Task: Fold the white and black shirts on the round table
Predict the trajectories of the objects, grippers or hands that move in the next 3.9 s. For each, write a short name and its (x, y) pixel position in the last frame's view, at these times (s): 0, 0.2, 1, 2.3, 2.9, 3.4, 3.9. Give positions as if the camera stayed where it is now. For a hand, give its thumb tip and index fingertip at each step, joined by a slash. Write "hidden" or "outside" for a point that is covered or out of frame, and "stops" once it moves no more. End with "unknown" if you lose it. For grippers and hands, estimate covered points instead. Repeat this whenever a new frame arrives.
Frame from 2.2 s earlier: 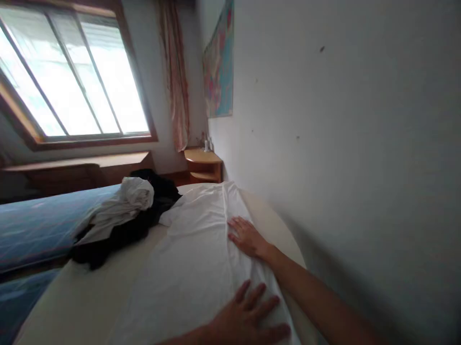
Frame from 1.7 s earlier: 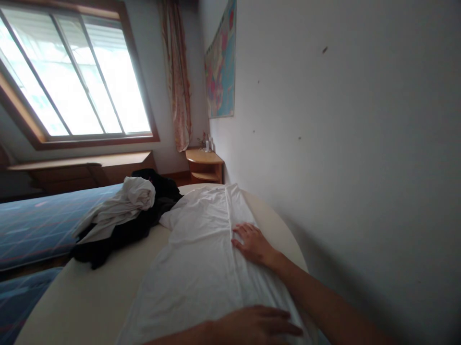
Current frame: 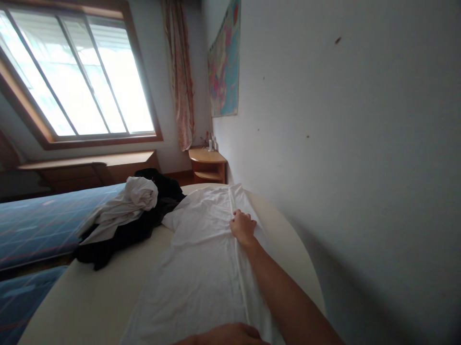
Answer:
white T-shirt: (210, 261) (213, 261) (217, 245) (217, 255) (216, 255) (225, 244) (225, 235)
right hand: (236, 220)/(235, 215) (234, 221)/(233, 214) (232, 228)/(239, 219) (219, 222)/(223, 212) (215, 225)/(220, 213) (225, 207)/(227, 201) (228, 202)/(233, 195)

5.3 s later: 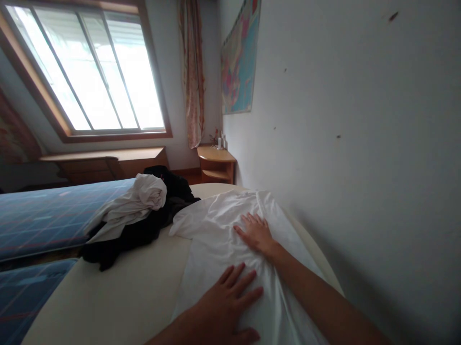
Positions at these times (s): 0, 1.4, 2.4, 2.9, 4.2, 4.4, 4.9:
white T-shirt: (241, 254) (234, 261) (227, 260) (229, 256) (234, 256) (233, 262) (235, 254)
left hand: outside/(267, 293) (192, 234)/(198, 231) (180, 225)/(189, 211) (201, 238)/(208, 239) (192, 236)/(199, 231) (192, 236)/(197, 233) (191, 239)/(202, 235)
right hand: (236, 225)/(243, 215) (235, 225)/(238, 216) (195, 214)/(193, 210) (190, 213)/(199, 216) (213, 221)/(218, 214) (211, 234)/(210, 230) (213, 205)/(214, 203)

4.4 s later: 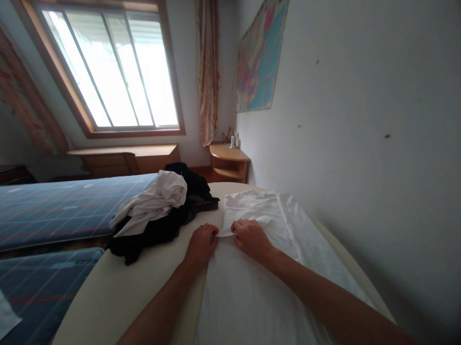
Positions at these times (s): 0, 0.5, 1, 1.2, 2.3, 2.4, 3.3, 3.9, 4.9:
white T-shirt: (259, 270) (260, 261) (257, 254) (255, 254) (256, 255) (255, 254) (259, 258) (258, 252) (259, 250)
right hand: (235, 238)/(233, 233) (234, 207)/(234, 205) (232, 192)/(228, 189) (230, 195)/(225, 191) (224, 209)/(226, 200) (223, 209)/(225, 199) (231, 214)/(239, 204) (241, 198)/(245, 193) (246, 197)/(246, 190)

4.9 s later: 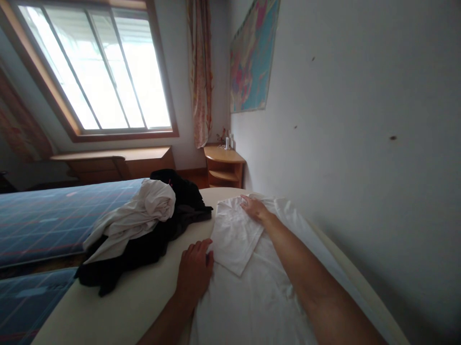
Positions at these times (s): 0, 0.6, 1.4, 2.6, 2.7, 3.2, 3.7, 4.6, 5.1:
white T-shirt: (256, 266) (256, 266) (256, 270) (298, 289) (298, 289) (297, 291) (256, 276) (256, 297) (253, 328)
left hand: (207, 252)/(212, 244) (208, 253)/(214, 247) (209, 251)/(213, 248) (279, 286)/(294, 279) (279, 291)/(286, 269) (281, 295)/(273, 263) (241, 269)/(238, 246) outside/(218, 304) outside
right hand: (241, 204)/(241, 196) (243, 201)/(242, 195) (224, 208)/(229, 204) (267, 225)/(258, 209) (267, 224)/(259, 208) (267, 242)/(265, 225) (236, 231)/(237, 216) (232, 304)/(234, 262) outside

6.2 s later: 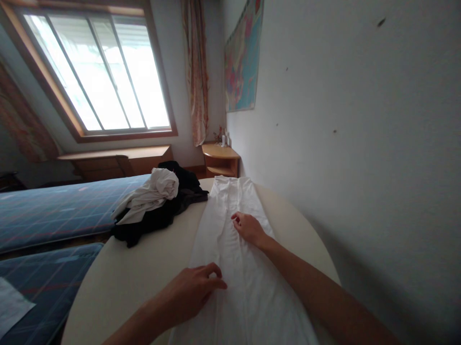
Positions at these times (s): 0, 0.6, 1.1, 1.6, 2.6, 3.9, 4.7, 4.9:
left hand: (207, 292)/(228, 294) (216, 291)/(229, 297) (226, 320)/(228, 319) (240, 320)/(242, 319) (239, 326)/(248, 326) outside (251, 339)/(272, 325) outside
right hand: (235, 222)/(233, 219) (228, 203)/(225, 202) (230, 209)/(228, 207) (232, 206)/(229, 205) (249, 209)/(243, 208) (263, 222)/(265, 219) (237, 239)/(235, 225) (238, 250)/(236, 231)

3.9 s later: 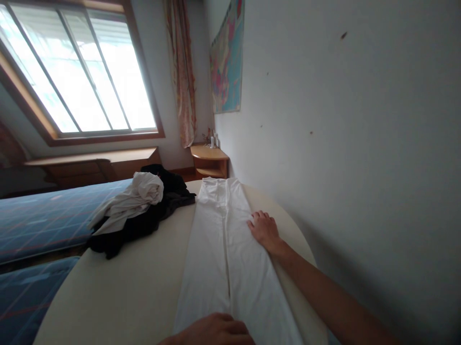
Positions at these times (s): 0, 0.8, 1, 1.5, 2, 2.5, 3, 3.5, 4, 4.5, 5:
white T-shirt: (226, 252) (225, 253) (225, 253) (231, 251) (229, 236) (227, 232) (223, 231) (223, 229) (230, 234) stops
left hand: outside (236, 340)/(256, 322) outside/(262, 343) (221, 267)/(229, 248) (223, 265)/(229, 241) (222, 271)/(230, 241) (221, 263)/(224, 237) (221, 263)/(225, 236) (221, 259)/(227, 236) (220, 260)/(232, 240) (222, 261)/(238, 253)
right hand: (249, 221)/(251, 218) (224, 241)/(222, 227) (224, 251)/(222, 232) (225, 216)/(226, 218) (217, 194)/(218, 190) (213, 192)/(210, 189) (197, 195)/(199, 189) (196, 192)/(197, 187) (224, 191)/(226, 187) (224, 190)/(225, 188) (224, 199)/(221, 199)

